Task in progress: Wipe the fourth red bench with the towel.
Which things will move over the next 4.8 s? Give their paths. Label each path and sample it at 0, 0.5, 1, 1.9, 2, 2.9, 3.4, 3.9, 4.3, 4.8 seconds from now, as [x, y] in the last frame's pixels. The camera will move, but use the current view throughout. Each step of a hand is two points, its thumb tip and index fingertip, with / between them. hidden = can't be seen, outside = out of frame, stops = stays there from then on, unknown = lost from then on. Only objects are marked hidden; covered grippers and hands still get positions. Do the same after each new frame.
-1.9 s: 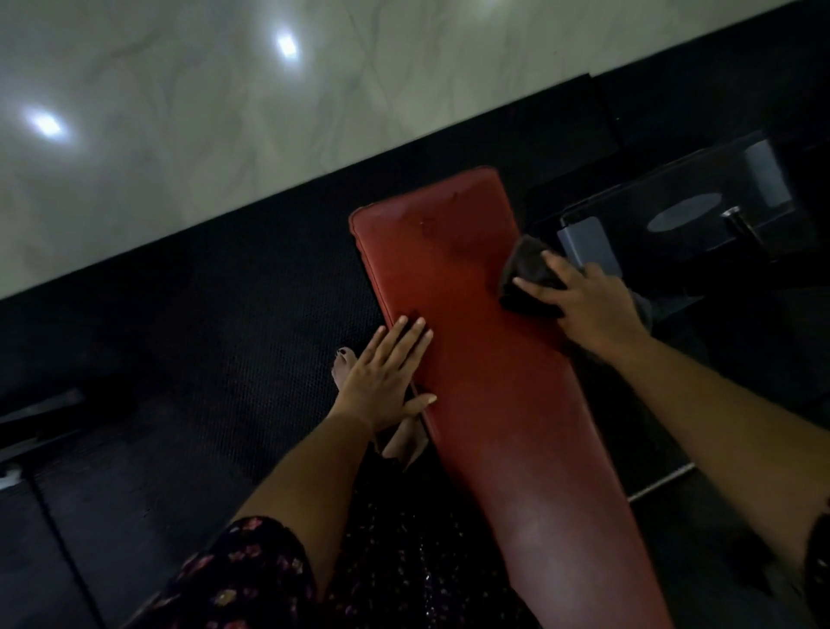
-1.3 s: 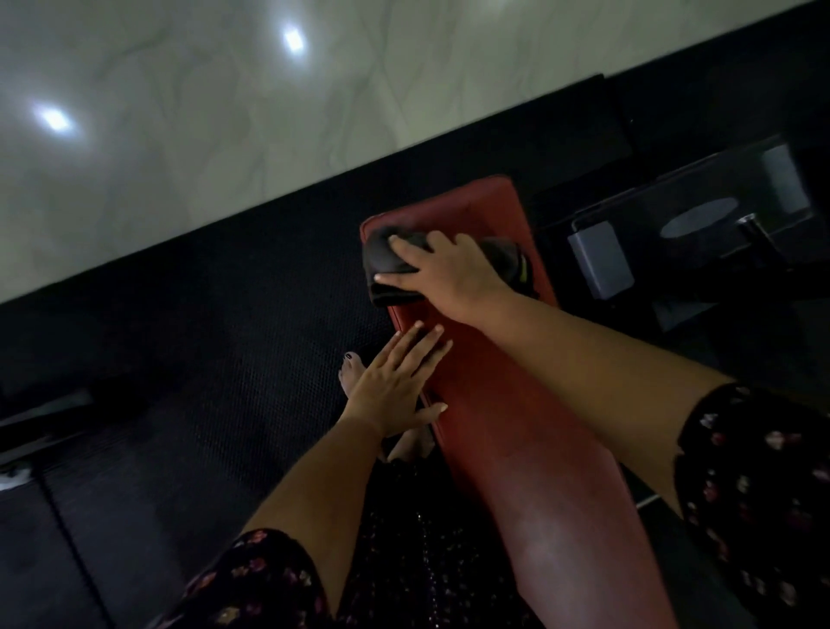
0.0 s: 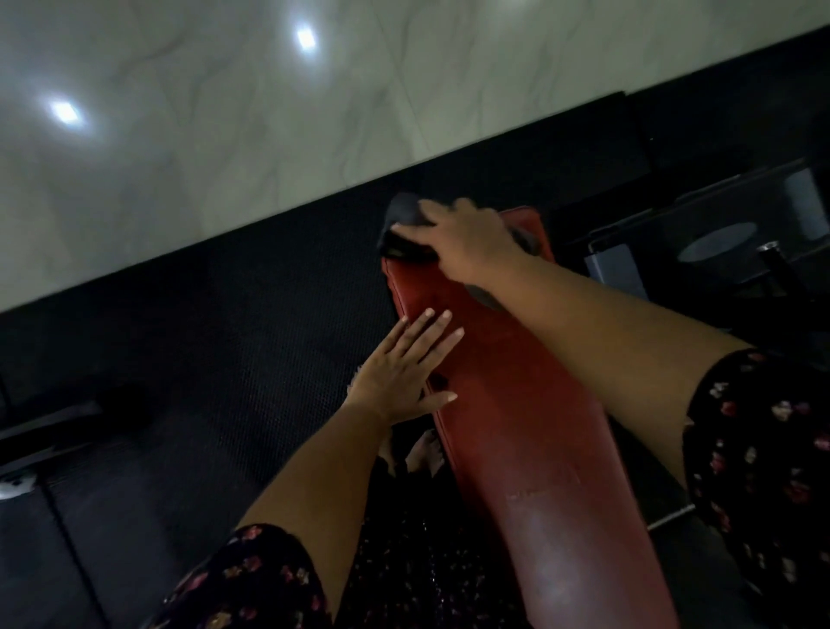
dark gray folded towel: [447, 244] [589, 300] [579, 309] [618, 430] [612, 412] [678, 613] outside outside outside outside
left hand: [454, 389]/[454, 323] [529, 305]/[519, 234] [544, 300]/[528, 242] [569, 396]/[570, 332] [571, 398]/[573, 334] [609, 514]/[621, 467] [610, 514]/[635, 478] [608, 512]/[624, 474] [634, 593]/[668, 561] outside
right hand: [437, 246]/[396, 222] [576, 295]/[578, 259] [572, 292]/[572, 248] [610, 414]/[611, 364] [605, 400]/[610, 350] [663, 566]/[671, 526] [678, 613]/[690, 566] [668, 605]/[683, 565] [678, 617]/[688, 584] outside

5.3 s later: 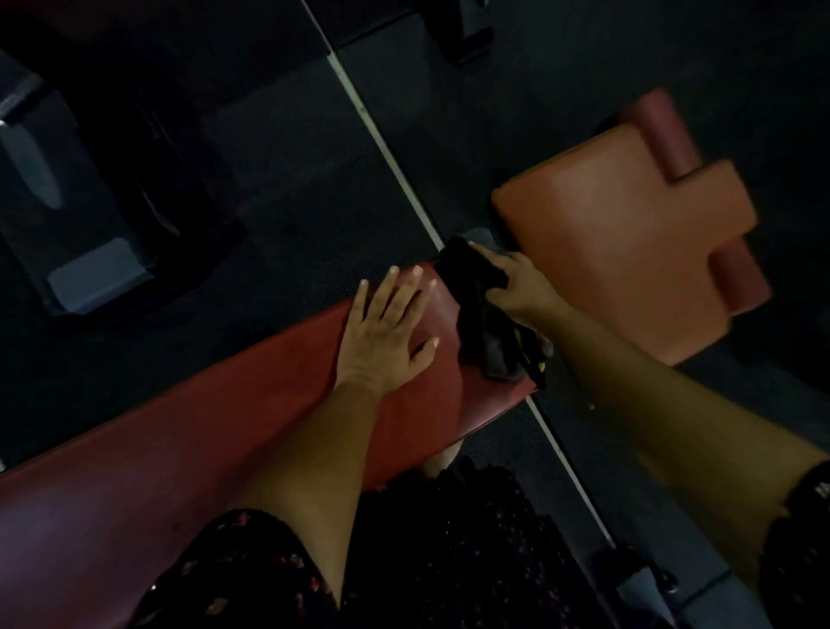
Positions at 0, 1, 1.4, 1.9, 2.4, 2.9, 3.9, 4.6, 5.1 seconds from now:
dark gray folded towel: [490, 311] [524, 354] [543, 386] [492, 435] [470, 455] [446, 467] [392, 501] [352, 511] [282, 544]
left hand: [431, 338]/[422, 282] [468, 368]/[462, 309] [470, 366]/[466, 308] [426, 425]/[452, 375] [392, 448]/[419, 405] [388, 449]/[416, 406] [301, 515]/[319, 463] [249, 538]/[273, 493] [139, 586]/[162, 538]
right hand: [486, 297]/[473, 251] [526, 347]/[512, 296] [542, 374]/[529, 324] [500, 429]/[543, 397] [464, 459]/[513, 425] [449, 463]/[502, 436] [412, 491]/[457, 459] [361, 509]/[411, 484] [304, 531]/[364, 508]

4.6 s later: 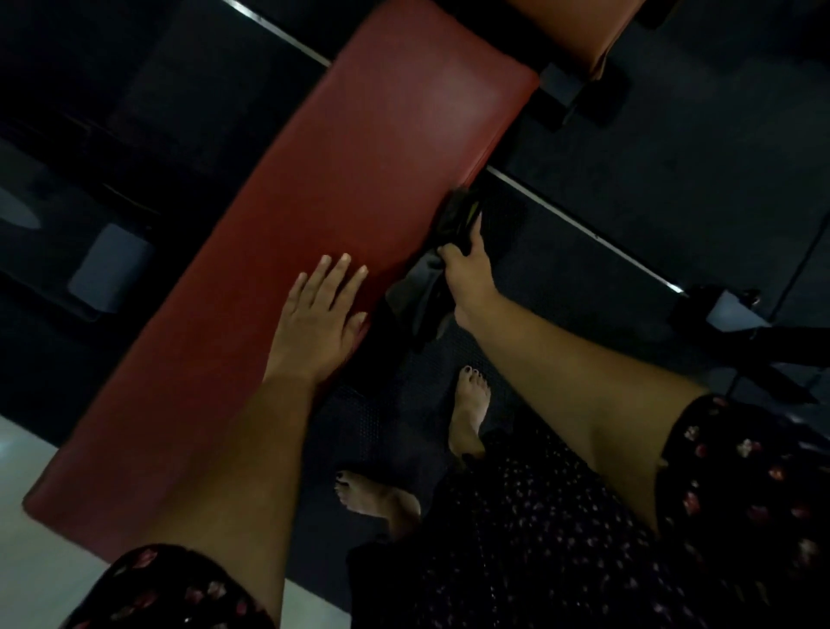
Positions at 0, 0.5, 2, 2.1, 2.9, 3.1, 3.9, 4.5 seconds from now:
dark gray folded towel: [432, 272] [387, 329] [244, 571] [277, 534] [279, 473] [248, 510] [290, 459] outside
left hand: [354, 312]/[353, 268] [283, 395]/[280, 353] [198, 523]/[189, 478] [199, 530]/[189, 485] [159, 562]/[144, 518] [161, 559]/[149, 515] [163, 549]/[145, 517] [225, 456]/[155, 500]
right hand: [439, 258]/[471, 223] [399, 294]/[441, 260] [247, 531]/[274, 480] [274, 497]/[300, 454] [290, 517]/[263, 529] [249, 550]/[241, 540] [296, 510]/[273, 517] [34, 501]/outside

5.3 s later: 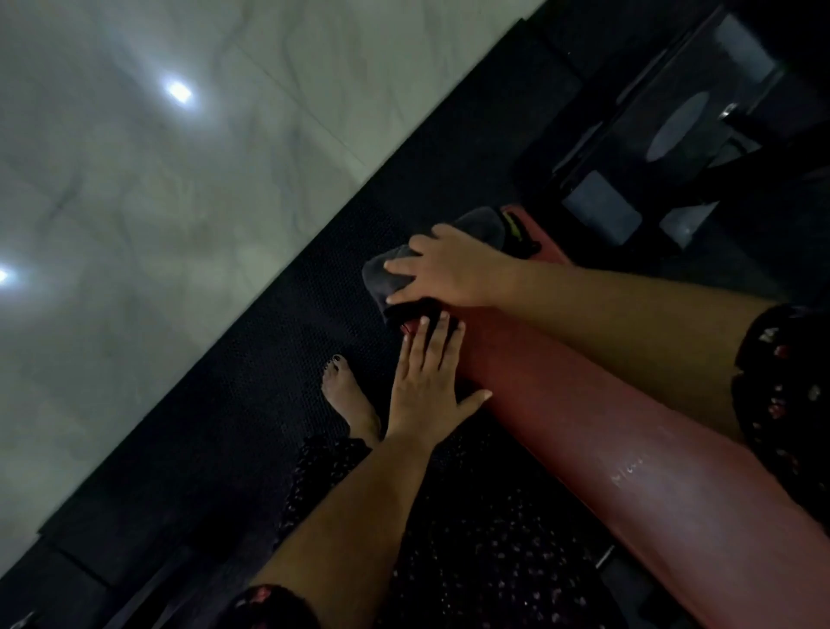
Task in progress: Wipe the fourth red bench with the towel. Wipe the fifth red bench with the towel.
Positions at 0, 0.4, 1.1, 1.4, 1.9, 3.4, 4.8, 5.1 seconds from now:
dark gray folded towel: [444, 259] [519, 209] [600, 276] [669, 281] outside hidden outside outside
left hand: [486, 386]/[453, 320] [507, 343]/[458, 264] [498, 323]/[503, 258] [535, 287]/[551, 201] outside unknown
right hand: [423, 292]/[392, 296] [487, 225]/[457, 222] [590, 269]/[579, 217] [665, 275]/[657, 229] outside unknown

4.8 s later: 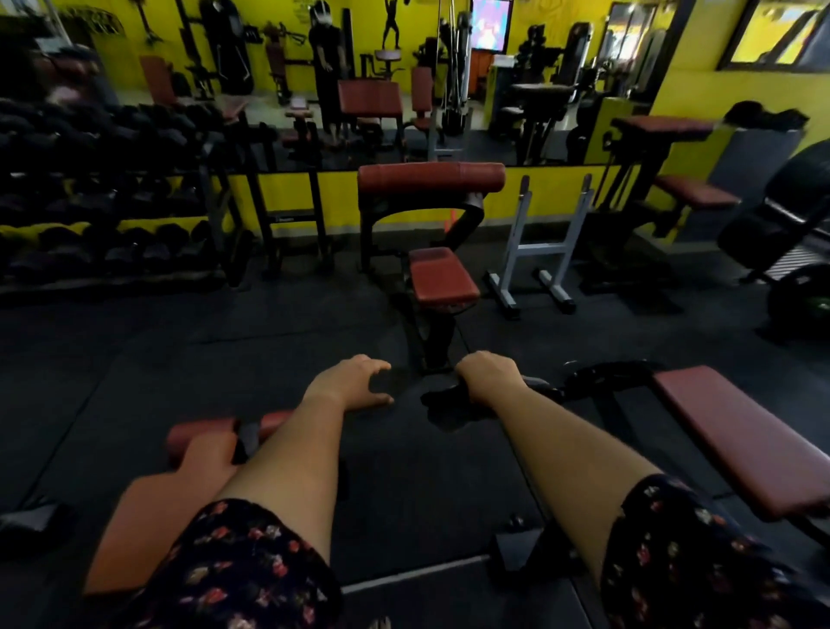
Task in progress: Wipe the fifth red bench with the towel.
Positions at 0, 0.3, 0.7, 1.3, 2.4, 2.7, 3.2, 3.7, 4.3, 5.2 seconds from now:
dark gray folded towel: [482, 399] [443, 356] [427, 300] [410, 227] [274, 184] [231, 185] [153, 203] [51, 224] outside outside
left hand: [392, 400]/[389, 363] [356, 349]/[356, 325] [359, 305]/[361, 289] [362, 231]/[361, 222] [245, 196]/[232, 192] [210, 199]/[194, 198] [147, 224]/[121, 227] [54, 249]/[15, 255] outside outside
right hand: [477, 381]/[465, 378] [438, 338]/[432, 339] [423, 282]/[418, 284] [403, 215]/[398, 217] [270, 179]/[265, 182] [226, 181]/[220, 184] [146, 199]/[140, 204] [37, 221]/[31, 229] outside outside

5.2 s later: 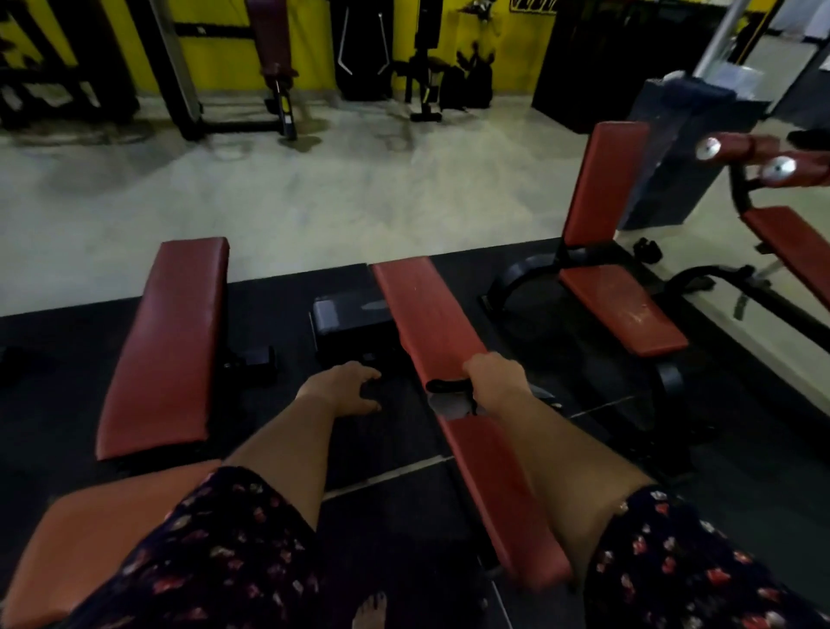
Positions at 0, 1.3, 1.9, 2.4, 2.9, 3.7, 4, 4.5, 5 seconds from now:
dark gray folded towel: [482, 398] [383, 207] [403, 202] [423, 236] [423, 255] [393, 254] [404, 252] [442, 254] [394, 263]
left hand: [378, 407]/[378, 371] [335, 212]/[334, 199] [358, 203]/[364, 195] [373, 221]/[372, 214] [390, 266]/[372, 254] [403, 279]/[380, 270] [403, 281]/[382, 270] [401, 287]/[394, 278] [405, 298]/[399, 288]
right hand: [485, 386]/[473, 375] [378, 192]/[376, 193] [404, 196]/[402, 197] [422, 229]/[428, 225] [419, 260]/[406, 250] [390, 258]/[374, 257] [398, 258]/[385, 253] [435, 260]/[426, 251] [388, 269]/[372, 267]

